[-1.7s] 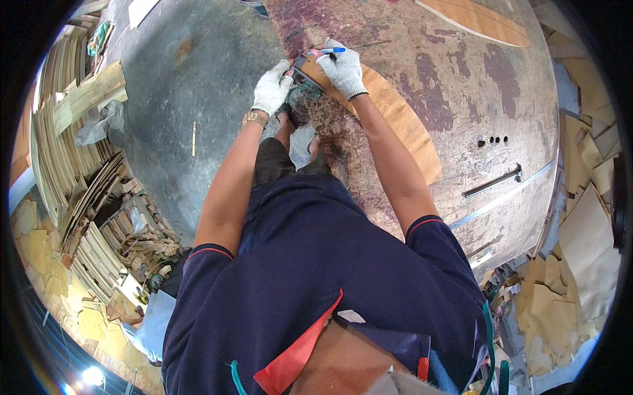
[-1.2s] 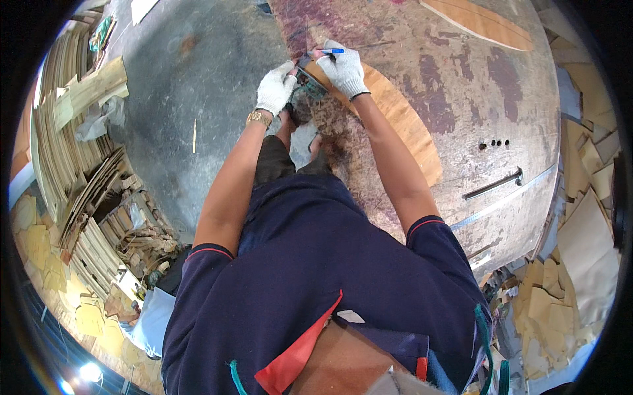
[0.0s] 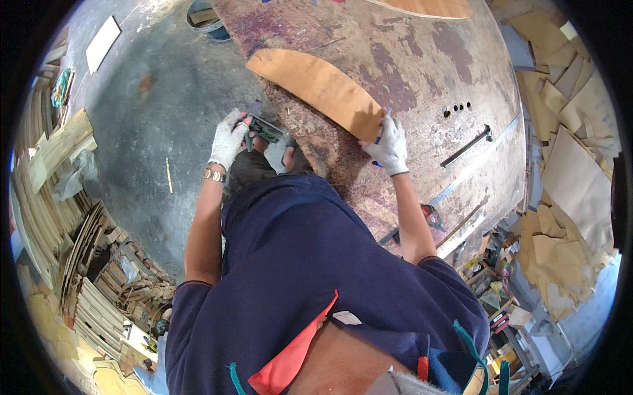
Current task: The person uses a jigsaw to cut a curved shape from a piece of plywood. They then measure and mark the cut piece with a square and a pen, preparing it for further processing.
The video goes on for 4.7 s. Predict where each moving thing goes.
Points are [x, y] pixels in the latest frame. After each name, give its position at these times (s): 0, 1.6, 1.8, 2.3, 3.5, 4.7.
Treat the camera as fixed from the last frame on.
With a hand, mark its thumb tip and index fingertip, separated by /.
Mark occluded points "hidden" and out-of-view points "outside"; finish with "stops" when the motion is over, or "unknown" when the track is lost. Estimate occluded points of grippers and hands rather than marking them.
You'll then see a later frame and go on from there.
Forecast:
curved plywood piece: [318, 87] [264, 57] [262, 58] [272, 52] stops
combination square: [255, 128] [294, 125] [293, 125] [294, 121] [425, 98] [425, 98]
blue and white pen: [386, 120] [326, 105] [325, 104] [324, 104] hidden [369, 140]
long steel ruler: [483, 156] [483, 156] [483, 156] [483, 156] [479, 158] [322, 38]
left hand: [250, 118]/[248, 118] [291, 118]/[284, 119] [292, 118]/[284, 117] [290, 115]/[283, 113] [286, 123]/[285, 117] [212, 67]/[209, 66]
right hand: [362, 143]/[385, 109] [312, 107]/[313, 100] [311, 107]/[312, 100] [314, 106]/[317, 102] [431, 179]/[437, 188] [366, 136]/[372, 135]

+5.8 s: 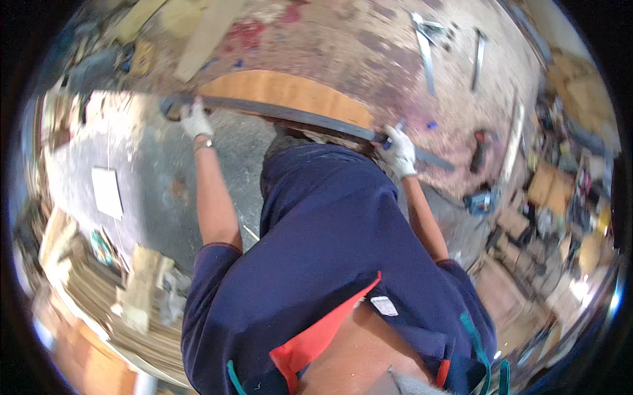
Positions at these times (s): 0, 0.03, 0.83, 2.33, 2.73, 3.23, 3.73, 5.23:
long steel ruler: [309, 118] [312, 118] [328, 117] [313, 113] [312, 112] [312, 112] [329, 118] [322, 115]
left hand: [198, 96]/[201, 97] [196, 96]/[199, 97] [191, 97]/[186, 94] [193, 92]/[193, 96] [194, 91]/[194, 95] [215, 93]/[197, 92] [237, 98]/[209, 94] [260, 102]/[212, 91]

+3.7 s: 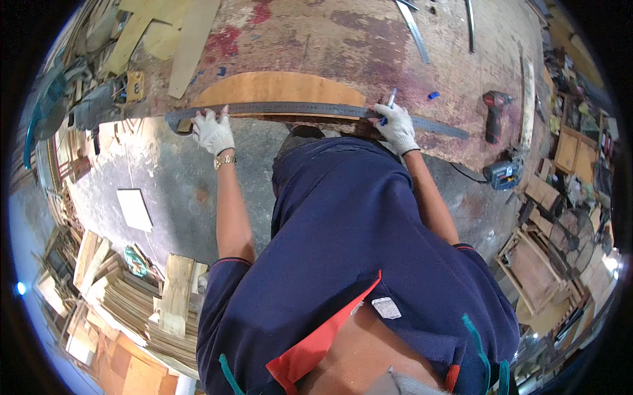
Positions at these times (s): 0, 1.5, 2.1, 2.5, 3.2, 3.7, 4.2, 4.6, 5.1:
blue and white pen: [389, 106] [391, 106] [351, 82] [216, 84] [217, 93] [257, 89] [320, 90] [361, 96] [381, 100]
long steel ruler: [312, 109] [308, 106] [303, 105] [286, 101] [289, 100] [295, 99] [300, 102] [305, 102] [312, 103]
left hand: [233, 107]/[207, 109] [255, 106]/[208, 106] [258, 104]/[213, 105] [260, 98]/[217, 98] [266, 100]/[218, 95] [229, 102]/[218, 103] [257, 103]/[218, 103] unknown
right hand: [373, 120]/[373, 108] [376, 120]/[376, 107] [345, 89]/[338, 70] [215, 90]/[216, 86] [218, 99]/[216, 94] [256, 95]/[258, 91] [318, 96]/[319, 93] [359, 102]/[355, 97] [379, 105]/[378, 102]

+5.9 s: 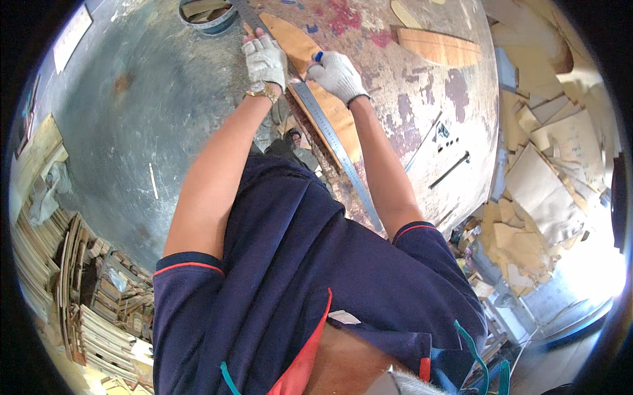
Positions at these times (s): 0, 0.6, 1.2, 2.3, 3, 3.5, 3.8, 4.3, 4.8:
curved plywood piece: [318, 97] [318, 97] [318, 97] [395, 55] [324, 92] stops
blue and white pen: [315, 61] outside [371, 165] [412, 228] [393, 201] [372, 184] [369, 180] stops
long steel ruler: [316, 114] [309, 99] [318, 115] [472, 186] [387, 118] [332, 115] [329, 122] stops
left hand: [283, 70]/[263, 34] [282, 57]/[267, 35] [289, 77]/[264, 35] [387, 67]/[391, 33] [289, 36]/[253, 38] [274, 24]/[259, 23] [280, 19]/[269, 17] stops
right hand: [309, 66]/[316, 70] outside [339, 167]/[357, 165] [407, 215]/[405, 219] [372, 197]/[381, 200] [349, 187]/[362, 189] [348, 183]/[359, 185] stops

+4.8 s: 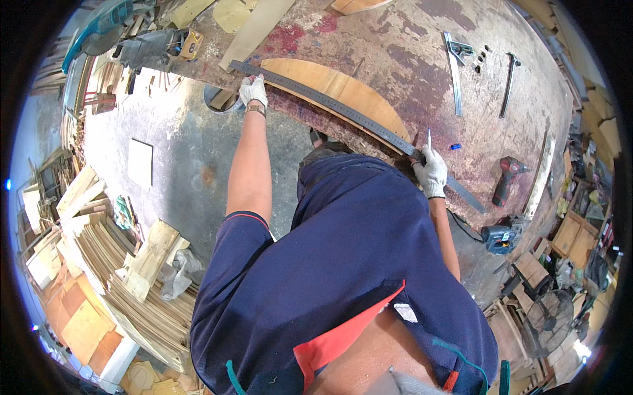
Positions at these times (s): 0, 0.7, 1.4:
blue and white pen: [428, 144] [419, 138] [411, 139]
left hand: [261, 74]/[256, 76] [283, 81]/[257, 70] [288, 82]/[254, 69]
right hand: [413, 159]/[423, 152] [405, 157]/[414, 149] [404, 157]/[407, 147]

